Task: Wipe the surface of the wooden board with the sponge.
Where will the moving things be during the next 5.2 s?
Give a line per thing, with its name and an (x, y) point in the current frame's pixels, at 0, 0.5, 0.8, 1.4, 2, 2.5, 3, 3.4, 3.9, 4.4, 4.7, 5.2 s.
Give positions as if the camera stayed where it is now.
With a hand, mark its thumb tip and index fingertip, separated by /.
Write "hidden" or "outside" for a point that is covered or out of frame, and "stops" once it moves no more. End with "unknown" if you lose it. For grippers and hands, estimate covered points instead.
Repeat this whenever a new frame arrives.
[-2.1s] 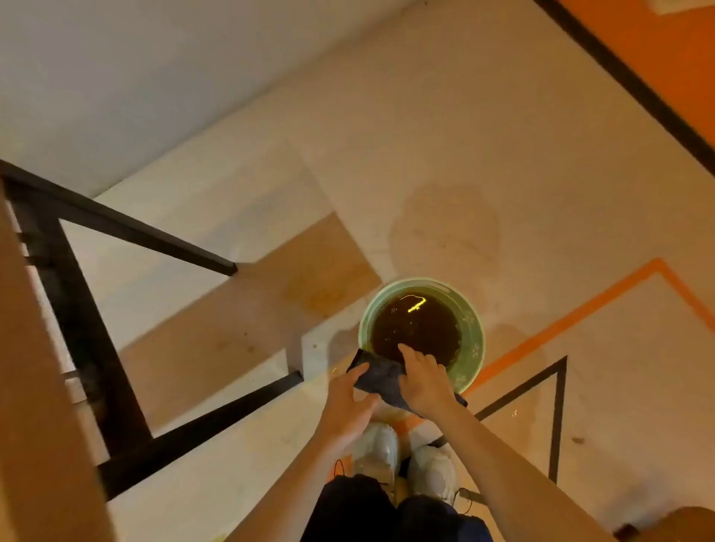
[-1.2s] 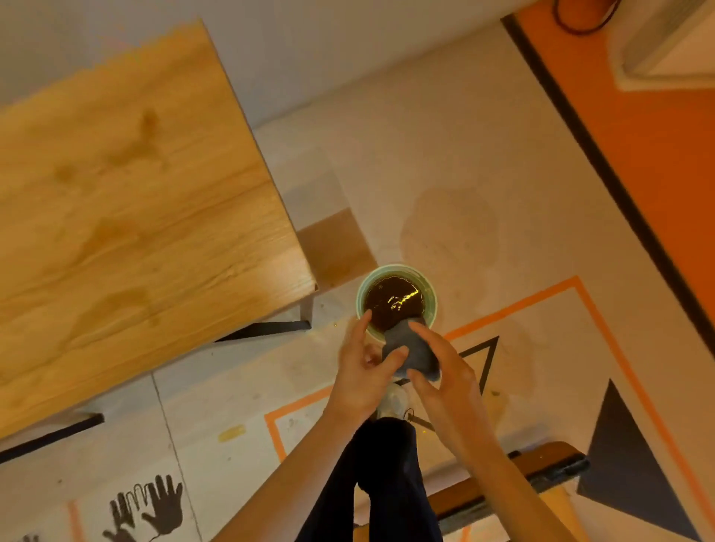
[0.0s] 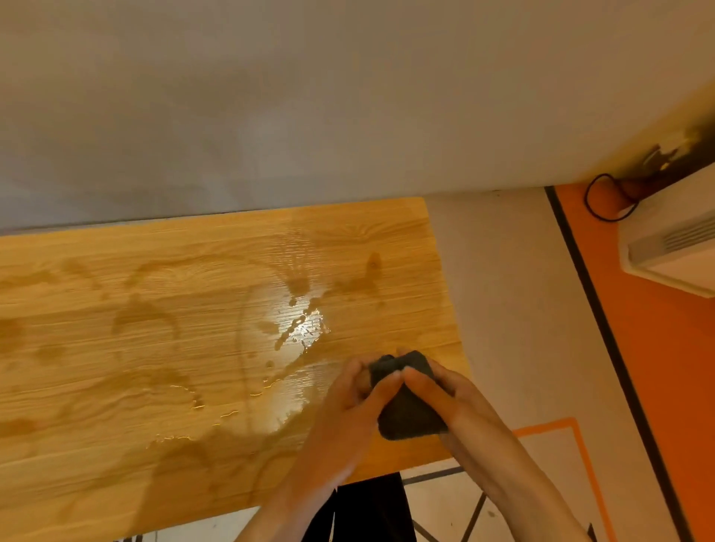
dark gray cloth sponge: (406, 396) (389, 224) (382, 233) (396, 247) (420, 258) (367, 240) (338, 212) (322, 225) (322, 287) (319, 311) (391, 256) (421, 285)
left hand: (399, 374)/(399, 363) (291, 270)/(280, 239) (284, 264)/(272, 236) (285, 267)/(273, 237) (285, 264)/(272, 234) (285, 264)/(272, 235) (280, 264)/(271, 233) (281, 262)/(271, 232) (258, 289)/(245, 256) (265, 313)/(252, 278) stops
right hand: (397, 380)/(386, 354) (385, 239)/(376, 211) (371, 233)/(370, 210) (386, 257)/(388, 227) (410, 263)/(410, 236) (357, 248)/(352, 222) (325, 221)/(320, 194) (307, 238)/(304, 211) (308, 303)/(302, 275) (301, 328)/(296, 299) (376, 261)/(386, 234) (409, 288)/(418, 261)

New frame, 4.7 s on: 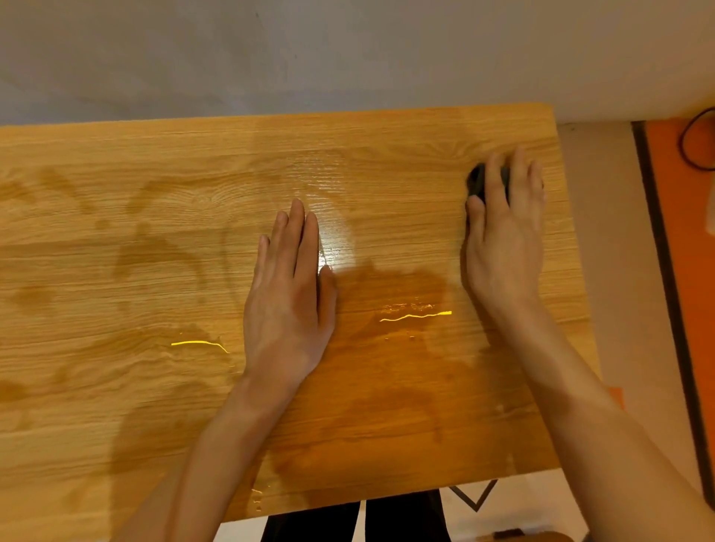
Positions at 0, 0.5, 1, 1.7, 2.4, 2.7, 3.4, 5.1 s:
dark gray cloth sponge: (502, 189) (546, 235) (572, 265) (432, 310) (514, 316) (425, 354) (458, 385) hidden
left hand: (319, 263)/(302, 212) (318, 260)/(301, 211) (317, 261)/(301, 214) (318, 322)/(301, 270) (322, 353)/(302, 303) stops
right hand: (479, 196)/(497, 156) (528, 238)/(543, 199) (551, 267)/(572, 227) (401, 326)/(413, 275) (494, 343)/(487, 306) (400, 376)/(397, 328) (440, 403)/(439, 362) unknown

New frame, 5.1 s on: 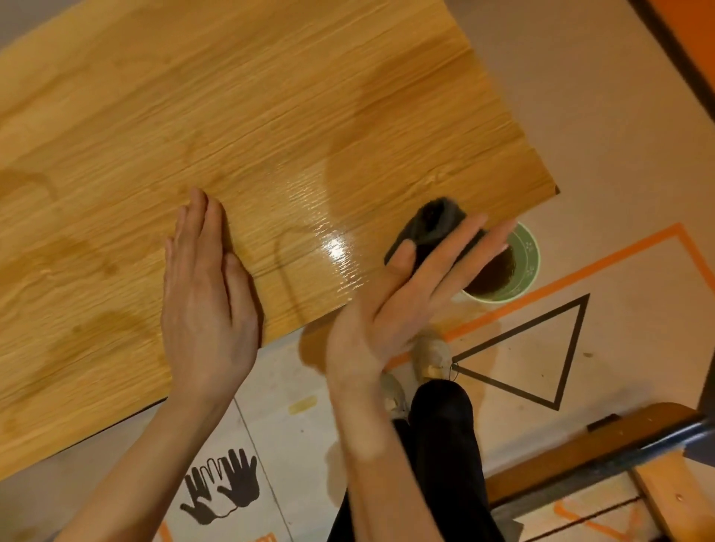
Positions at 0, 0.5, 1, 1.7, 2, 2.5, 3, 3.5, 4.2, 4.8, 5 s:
dark gray cloth sponge: hidden hidden (550, 146) (472, 46) (460, 32) outside outside outside outside outside outside

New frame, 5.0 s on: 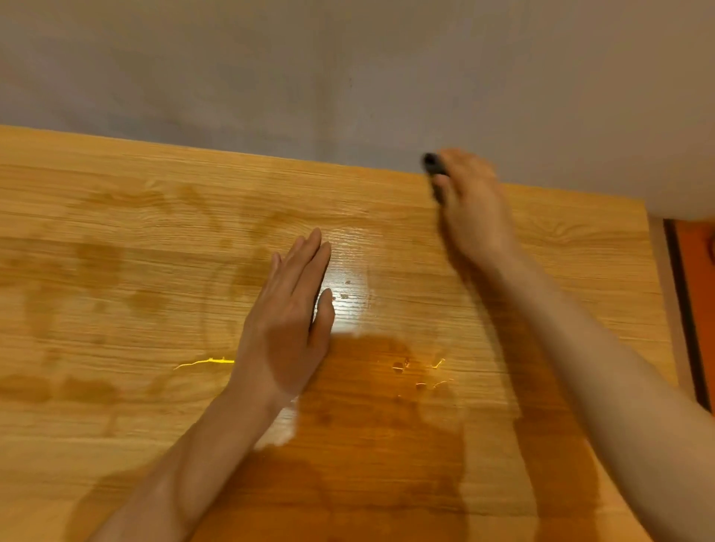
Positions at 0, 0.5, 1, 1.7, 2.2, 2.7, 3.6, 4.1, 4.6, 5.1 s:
dark gray cloth sponge: (445, 172) (445, 275) (398, 288) (370, 173) (324, 237) (309, 253) (390, 301) (425, 341) (453, 376) (497, 415)
left hand: (322, 290)/(320, 245) (278, 317)/(269, 266) (277, 321)/(270, 269) (273, 315)/(267, 265) (237, 350)/(222, 296) (235, 347)/(221, 293) (231, 348)/(216, 295) (228, 344)/(216, 294) (225, 358)/(220, 303) (205, 427)/(197, 365)
right hand: (441, 178)/(438, 159) (435, 299)/(435, 257) (385, 316)/(384, 270) (360, 179)/(362, 147) (321, 250)/(309, 206) (297, 271)/(296, 228) (367, 321)/(378, 274) (391, 347)/(421, 300) (421, 377)/(457, 339) (468, 422)/(498, 377)

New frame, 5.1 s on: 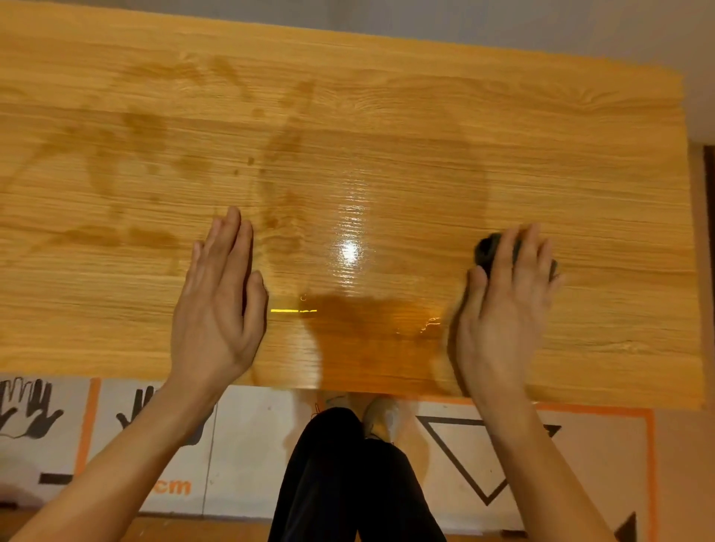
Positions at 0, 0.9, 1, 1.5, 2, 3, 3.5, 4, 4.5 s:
dark gray cloth sponge: (514, 262) (379, 299) (514, 305) (453, 325) (393, 359) hidden hidden (323, 385) (297, 377)
right hand: (487, 268)/(517, 230) (385, 320)/(375, 268) (495, 322)/(518, 280) (434, 332)/(458, 294) (378, 363)/(397, 326) unknown

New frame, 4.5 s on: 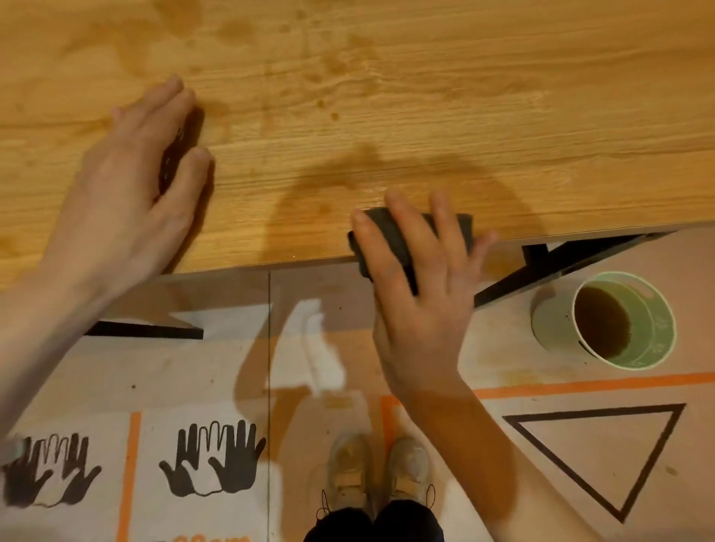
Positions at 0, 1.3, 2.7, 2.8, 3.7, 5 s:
dark gray cloth sponge: (410, 245) (390, 212) (226, 183) (241, 100) (227, 158) (245, 88)
left hand: (200, 145)/(188, 88) (177, 150)/(178, 103) (173, 147)/(179, 97) (160, 139)/(163, 84) (141, 94)/(136, 46) (151, 103)/(145, 60)
right hand: (386, 242)/(367, 204) (380, 215)/(351, 175) (202, 195)/(203, 159) (220, 114)/(218, 80) (202, 178)/(200, 139) (253, 122)/(221, 72)

